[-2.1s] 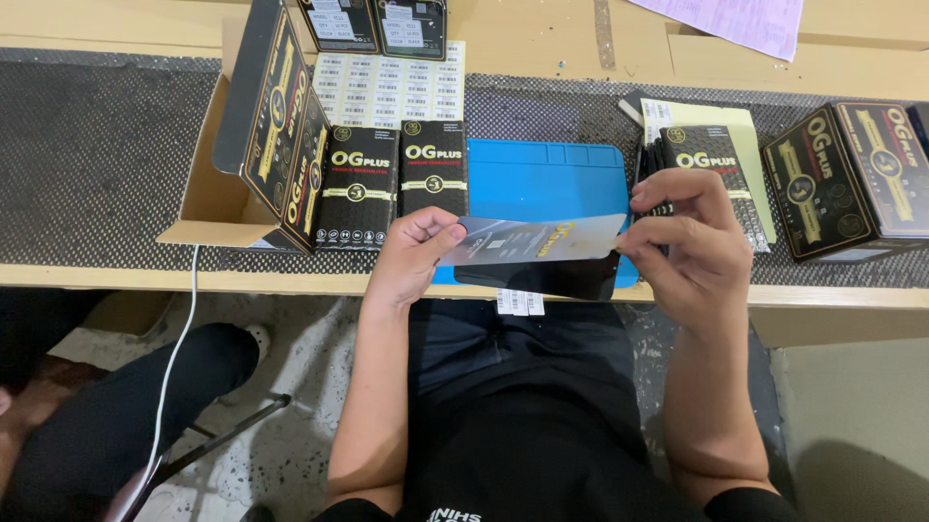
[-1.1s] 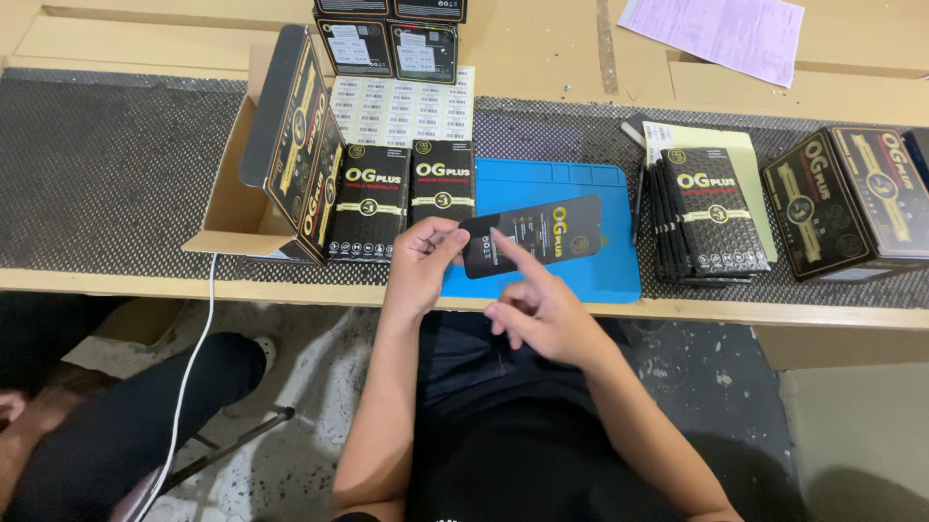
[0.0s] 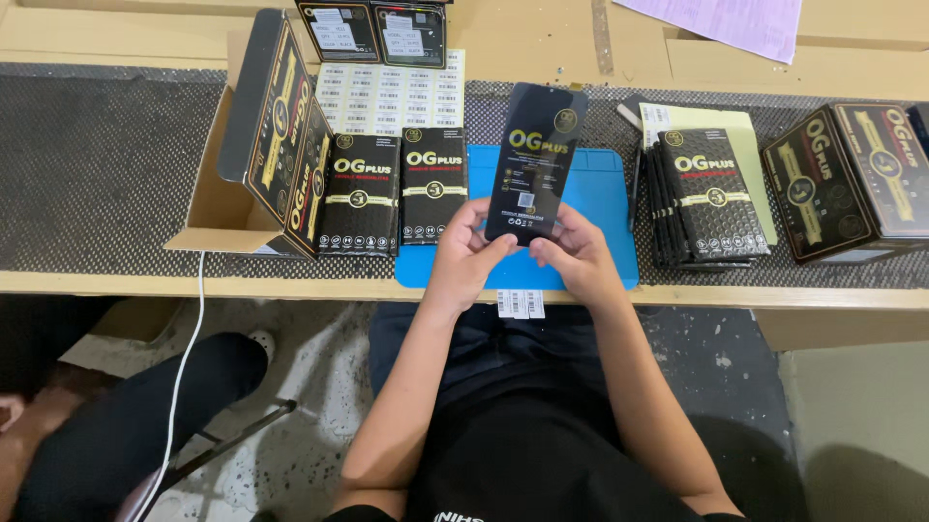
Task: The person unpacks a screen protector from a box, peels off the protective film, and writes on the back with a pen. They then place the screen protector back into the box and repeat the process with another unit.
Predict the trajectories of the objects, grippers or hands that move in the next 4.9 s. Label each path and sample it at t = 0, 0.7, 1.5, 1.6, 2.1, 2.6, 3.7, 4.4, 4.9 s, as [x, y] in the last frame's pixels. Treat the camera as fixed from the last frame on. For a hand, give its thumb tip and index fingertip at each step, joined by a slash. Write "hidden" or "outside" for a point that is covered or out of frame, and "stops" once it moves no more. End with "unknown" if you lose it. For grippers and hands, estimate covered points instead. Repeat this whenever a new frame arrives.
phone screen panel with OG Plus film: [536, 164] [546, 171] [550, 180] [554, 182] [564, 190] [559, 187] [564, 190] [561, 189] [542, 174]
left hand: [514, 236]/[505, 202] [535, 250]/[523, 211] [530, 255]/[523, 214] [530, 256]/[524, 215] [536, 262]/[535, 221] [533, 260]/[528, 220] [533, 259]/[531, 222] [531, 260]/[527, 222] [523, 247]/[515, 210]
right hand: [532, 242]/[530, 211] [527, 235]/[535, 240] [558, 225]/[542, 202] [542, 231]/[540, 211] [561, 209]/[567, 229] [550, 203]/[545, 191] [590, 159]/[573, 149] [641, 153]/[574, 124] [554, 201]/[543, 175]

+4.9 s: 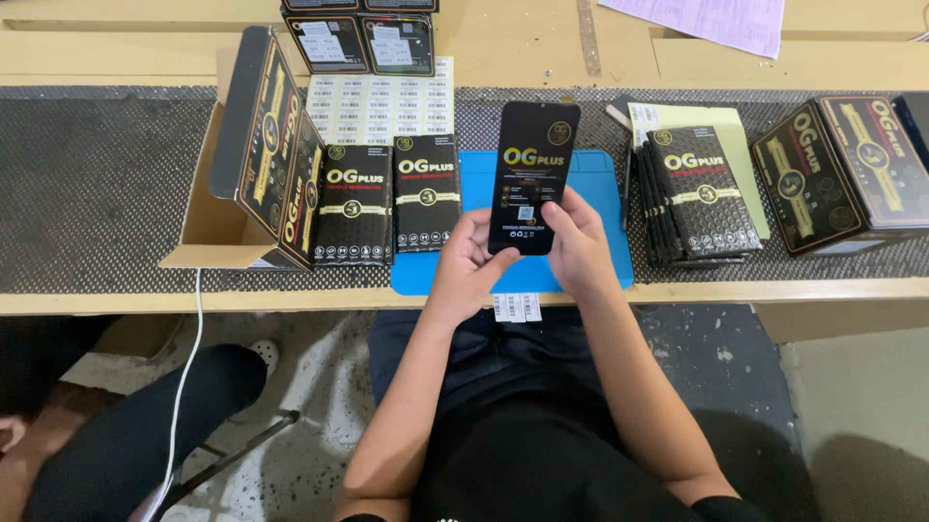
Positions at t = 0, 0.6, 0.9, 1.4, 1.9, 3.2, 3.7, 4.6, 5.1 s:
phone screen panel with OG Plus film: [533, 178] [538, 182] [539, 184] [540, 184] [540, 182] [460, 193] [474, 200] [504, 212] [499, 212]
small white barcode sticker: [531, 307] [531, 307] [531, 307] [531, 307] [531, 307] [531, 307] [567, 289] [498, 199] [487, 195]
left hand: [516, 251]/[507, 215] [517, 250]/[509, 216] [518, 251]/[512, 216] [519, 250]/[512, 215] [518, 251]/[510, 215] [478, 279]/[483, 201] [481, 287]/[494, 212] [492, 296]/[522, 250] [494, 298]/[521, 244]
right hand: [546, 205]/[534, 179] [587, 179]/[537, 165] [557, 186]/[545, 166] [557, 190]/[546, 167] [580, 187]/[545, 172] [583, 319]/[554, 324] [624, 314]/[568, 294] [493, 199]/[500, 175] [504, 184]/[551, 139]

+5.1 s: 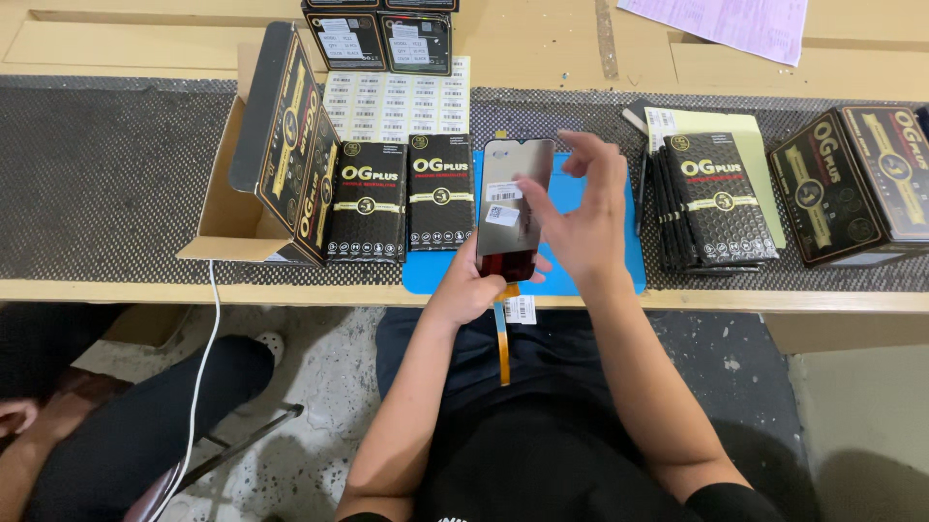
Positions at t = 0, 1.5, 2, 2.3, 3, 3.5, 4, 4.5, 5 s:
phone screen panel with OG Plus film: [512, 209] [512, 213] [511, 212] [510, 212] [517, 214] [525, 217] stops
black pen: [640, 196] hidden [601, 207] [606, 215] [615, 239] stops
left hand: [504, 296]/[534, 242] [499, 293]/[528, 233] [500, 295]/[529, 231] [500, 295]/[526, 230] [519, 250]/[530, 228] stops
right hand: [519, 181]/[568, 137] [610, 192]/[614, 160] [595, 228]/[633, 144] [600, 220]/[642, 151] [564, 238]/[563, 224] [537, 208]/[548, 211] [538, 208]/[551, 215] stops

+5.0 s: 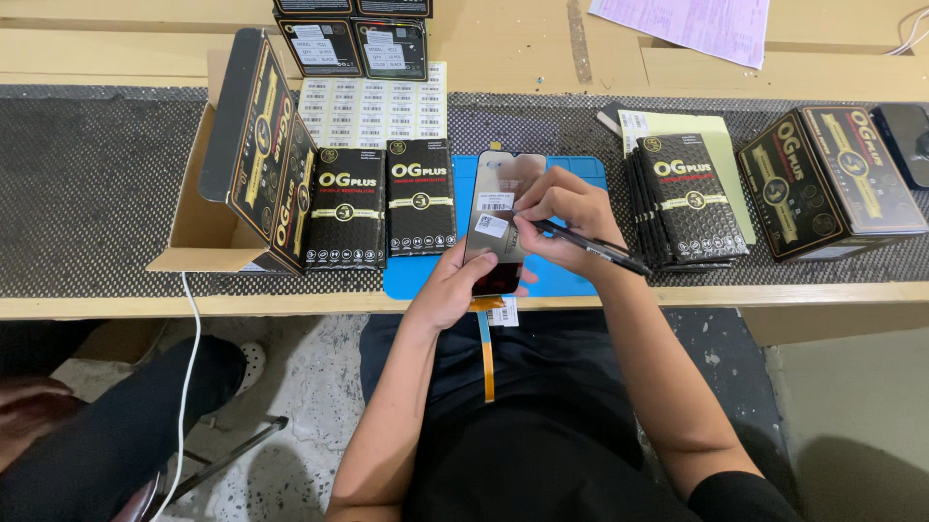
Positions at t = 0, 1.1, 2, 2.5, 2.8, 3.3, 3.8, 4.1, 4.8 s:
phone screen panel with OG Plus film: [504, 223] [498, 220] [482, 208] [496, 205] [558, 205] [605, 209] [626, 204] [681, 199] hidden
black pen: [585, 244] [583, 200] [617, 203] stops
small white barcode sticker: [495, 202] [491, 198] [472, 187] [489, 190] hidden hidden hidden hidden hidden
black OG Plus sleeve: [420, 196] [420, 196] [420, 196] [420, 196] [420, 196] [431, 200] [456, 211] [491, 252] [576, 245]
left hand: [496, 260]/[514, 245] [494, 249]/[511, 234] [484, 245]/[496, 218] [508, 278]/[512, 215] [540, 274]/[520, 200] [463, 239]/[469, 206] [486, 241]/[452, 172] [499, 291]/[512, 202] [573, 294]/[549, 189]
right hand: [514, 213]/[530, 222] [571, 228]/[577, 160] [521, 320]/[524, 244] [516, 265]/[532, 222] [542, 258]/[543, 228] [592, 242]/[596, 219] [611, 242]/[623, 206] [656, 246]/[678, 211] [557, 331]/[620, 241]

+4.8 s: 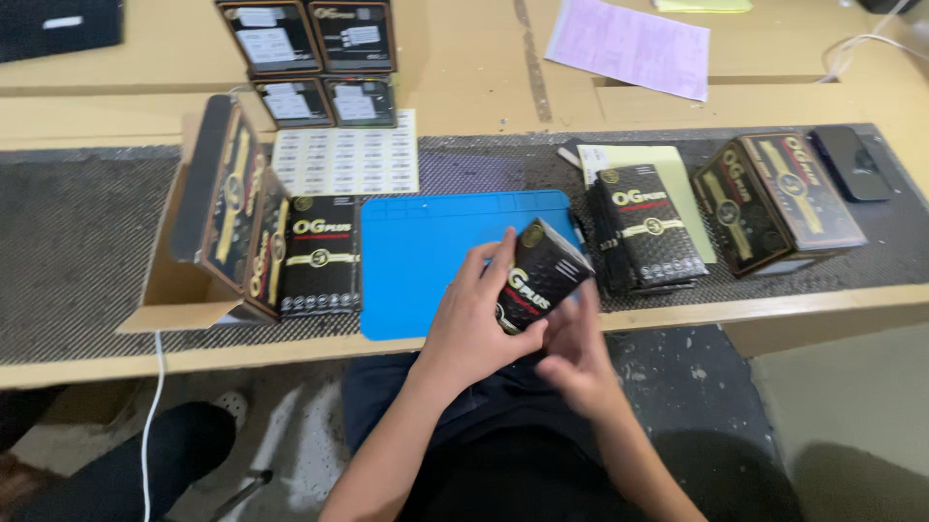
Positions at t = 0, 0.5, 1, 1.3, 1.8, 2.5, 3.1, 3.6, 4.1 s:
black OG Plus sleeve: [534, 283] [690, 219] [667, 221] [653, 234] stops
black OG Plus sleeve: [321, 255] [321, 255] [321, 255] [321, 255] [381, 258] [464, 274] [459, 292] [414, 240] [420, 259]
phone screen panel with orange flex cable: hidden hidden hidden hidden hidden hidden [542, 284] [613, 246] [559, 272]
left hand: [544, 325]/[514, 226] [639, 306]/[631, 236] [633, 292]/[639, 244] [539, 286]/[524, 246] [402, 287]/[381, 244] [469, 303]/[474, 244] [464, 325]/[465, 256] [445, 260]/[382, 213] [452, 273]/[406, 240]
right hand: [532, 362]/[585, 271] [688, 266]/[723, 213] [667, 247]/[686, 223] [718, 261]/[721, 241] [547, 283]/[534, 289] [540, 262]/[536, 264] [530, 294]/[523, 292] [672, 265]/[654, 261] [620, 269]/[610, 264]

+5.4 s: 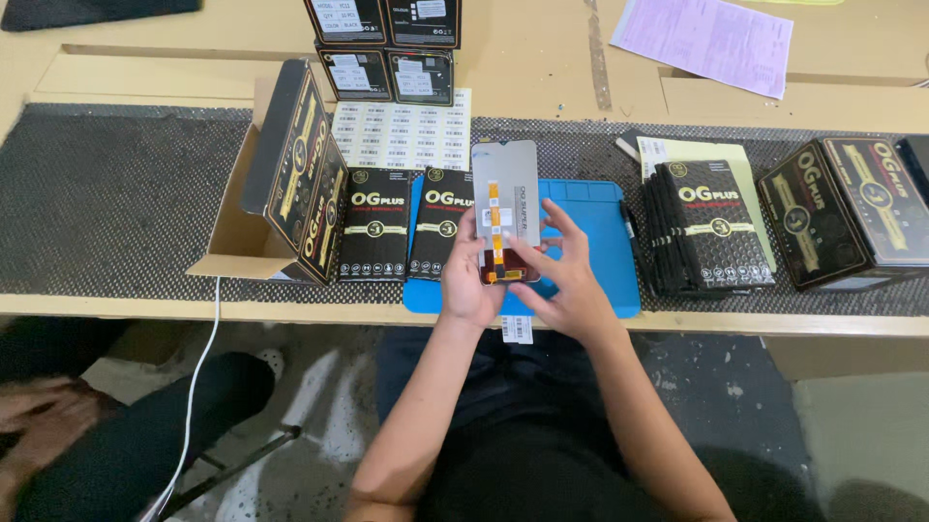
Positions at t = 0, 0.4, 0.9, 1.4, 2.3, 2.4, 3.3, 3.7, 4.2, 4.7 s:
phone screen panel with orange flex cable: [507, 210] [515, 214] [494, 202] [505, 192] [504, 192] [505, 193] [505, 190] [493, 189] [485, 191] [496, 205]
left hand: [487, 244]/[486, 203] [492, 256]/[491, 210] [481, 250]/[474, 199] [506, 277]/[459, 179] [502, 271]/[473, 174] [504, 271]/[472, 176] [503, 265]/[480, 182] [500, 253]/[466, 185] [496, 251]/[461, 184] [502, 270]/[470, 200]
right hand: [510, 281]/[510, 240] [523, 280]/[522, 231] [520, 293]/[510, 273] [558, 265]/[543, 260] [502, 281]/[496, 263] [503, 282]/[497, 262] [534, 262]/[525, 285] [504, 288]/[501, 287] [528, 352]/[536, 325] [517, 323]/[507, 288]

